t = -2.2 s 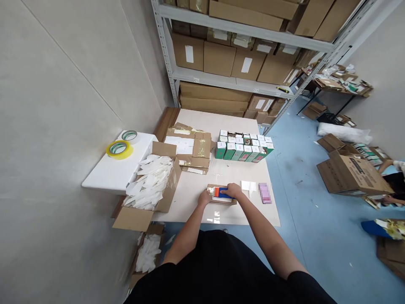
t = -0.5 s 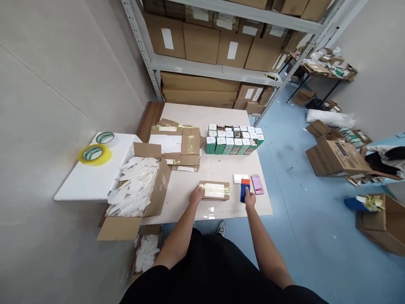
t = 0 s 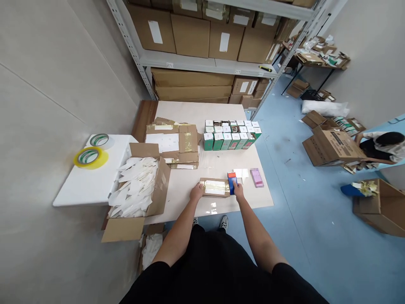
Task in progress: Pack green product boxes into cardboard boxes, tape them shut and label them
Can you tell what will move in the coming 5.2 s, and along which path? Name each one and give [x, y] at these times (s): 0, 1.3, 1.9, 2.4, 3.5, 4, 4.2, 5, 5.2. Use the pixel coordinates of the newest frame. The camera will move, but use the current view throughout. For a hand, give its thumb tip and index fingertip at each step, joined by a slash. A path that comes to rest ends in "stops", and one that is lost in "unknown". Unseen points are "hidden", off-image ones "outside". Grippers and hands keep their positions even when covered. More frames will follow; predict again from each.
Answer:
small brown cardboard box: [215, 187] [208, 185] [195, 185] [196, 187] hidden [206, 188] stops
blue and orange tape dispenser: [232, 182] [231, 184] [205, 180] [209, 178] [203, 184] [217, 184] [219, 186] [229, 186] [227, 186]
left hand: [202, 184]/[202, 186] [193, 183]/[194, 186] [191, 179]/[187, 177] [186, 182]/[187, 178] unknown
right hand: [233, 179]/[234, 185] [229, 186]/[233, 188] [203, 185]/[211, 184] [211, 182]/[213, 180] [205, 187]/[207, 185] [218, 193]/[222, 187] [221, 194]/[223, 188] [229, 187]/[234, 186] [227, 184]/[233, 186]

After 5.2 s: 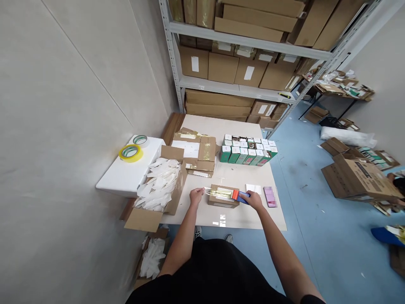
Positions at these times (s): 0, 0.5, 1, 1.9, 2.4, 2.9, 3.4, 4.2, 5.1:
small brown cardboard box: [223, 197] [223, 195] [226, 195] [232, 194] [231, 193] [217, 192] [204, 192] [238, 199] [225, 194]
blue and orange tape dispenser: [240, 197] [244, 197] [245, 198] [251, 194] [262, 198] [238, 194] [215, 188] [250, 196] [237, 196]
left hand: [204, 187]/[205, 191] [210, 190]/[210, 192] [209, 190]/[207, 189] [217, 190]/[215, 190] [218, 190]/[215, 189] [203, 189]/[201, 188] [204, 180]/[200, 177] [233, 187]/[228, 184] [213, 184]/[209, 183]
right hand: [241, 195]/[246, 198] [243, 194]/[249, 198] [245, 195]/[250, 199] [248, 193]/[254, 192] [263, 197]/[269, 197] [238, 190]/[244, 193] [216, 186]/[222, 187] [249, 194]/[256, 195] [238, 193]/[243, 196]

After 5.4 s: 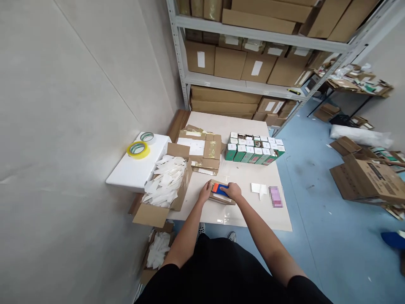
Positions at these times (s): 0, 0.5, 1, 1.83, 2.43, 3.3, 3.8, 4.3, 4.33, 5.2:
small brown cardboard box: [220, 195] [233, 200] [237, 200] [228, 197] [221, 194] [238, 195] stops
blue and orange tape dispenser: [221, 189] [233, 196] [262, 205] [238, 195] [225, 190] [268, 199] [260, 199] [260, 203] [260, 204] [262, 207]
left hand: [211, 183]/[211, 181] [224, 190]/[224, 190] [226, 191]/[225, 190] unknown
right hand: [221, 187]/[227, 189] [231, 194]/[239, 196] [263, 203]/[270, 206] [238, 193]/[245, 197] [224, 187]/[232, 188] [268, 197]/[276, 201] [259, 197]/[265, 197] [260, 208]/[260, 207] [260, 208]/[260, 207] [248, 195]/[246, 194]

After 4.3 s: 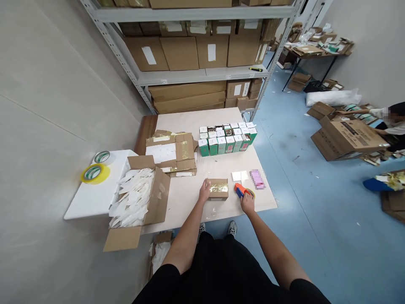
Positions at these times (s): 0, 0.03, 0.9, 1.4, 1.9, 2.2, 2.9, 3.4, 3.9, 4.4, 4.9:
small brown cardboard box: [218, 189] [217, 189] [218, 190] [211, 181] stops
white shipping label: [244, 175] [244, 175] [244, 175] [244, 175] [244, 175] [244, 175] [241, 175] [240, 176] [239, 175] [237, 173] [238, 169]
left hand: [210, 181]/[207, 178] [210, 181]/[207, 178] [211, 181]/[209, 178] [204, 186]/[200, 174] [208, 188]/[206, 181] [213, 191]/[209, 184] [231, 174]/[231, 168] [234, 175]/[232, 175] [235, 174]/[233, 171] [232, 171]/[232, 174] [232, 170]/[231, 163]
right hand: [242, 196]/[243, 195] [243, 197]/[243, 195] [225, 188]/[224, 188] [220, 181]/[221, 178] [215, 179]/[217, 173] [234, 174]/[234, 170] [243, 183]/[242, 181] [245, 184]/[241, 177] [247, 181]/[247, 175] [246, 172]/[244, 172] [248, 169]/[247, 168]

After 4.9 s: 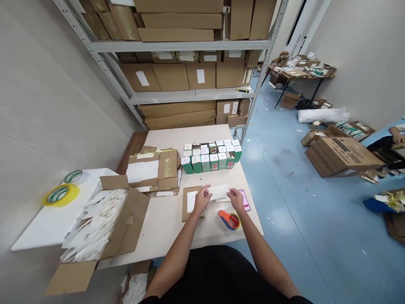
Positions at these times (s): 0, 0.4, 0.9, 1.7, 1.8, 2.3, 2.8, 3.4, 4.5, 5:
white shipping label: [219, 192] [219, 190] [222, 191] [221, 193] [222, 194] [230, 195] [241, 197] [223, 187] [204, 175] [204, 175]
left hand: [210, 194]/[210, 186] [209, 191]/[211, 185] [213, 192]/[215, 190] [211, 191]/[213, 191] [208, 190]/[210, 190] [220, 193]/[228, 186] [220, 187]/[220, 188] [218, 186]/[218, 184] [208, 188]/[206, 189] [208, 189]/[205, 189]
right hand: [228, 192]/[228, 191] [227, 190]/[228, 189] [229, 187]/[230, 188] [224, 198]/[225, 198] [226, 197]/[228, 197] [228, 192]/[226, 193] [239, 188]/[238, 190] [227, 186]/[220, 184] [218, 186]/[217, 186] [217, 187]/[216, 187]

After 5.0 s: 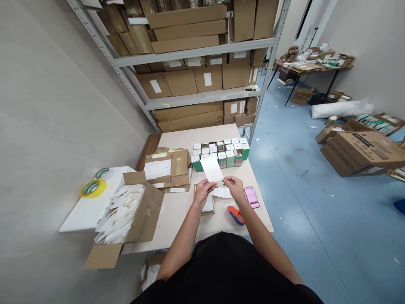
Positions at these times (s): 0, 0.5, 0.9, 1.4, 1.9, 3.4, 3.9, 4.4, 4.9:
white shipping label: [212, 170] [213, 172] [217, 180] [218, 185] [207, 178] outside outside [84, 274] [206, 184]
left hand: [215, 181]/[213, 182] [215, 181]/[207, 174] [219, 180]/[221, 179] [218, 183]/[219, 182] [205, 182]/[207, 183] outside outside [97, 284]/[91, 278] [199, 205]/[196, 194]
right hand: [224, 179]/[223, 180] [223, 179]/[223, 181] [222, 181]/[221, 183] [224, 186]/[223, 188] [209, 183]/[209, 182] outside outside [83, 290]/[93, 291] [205, 190]/[207, 194]

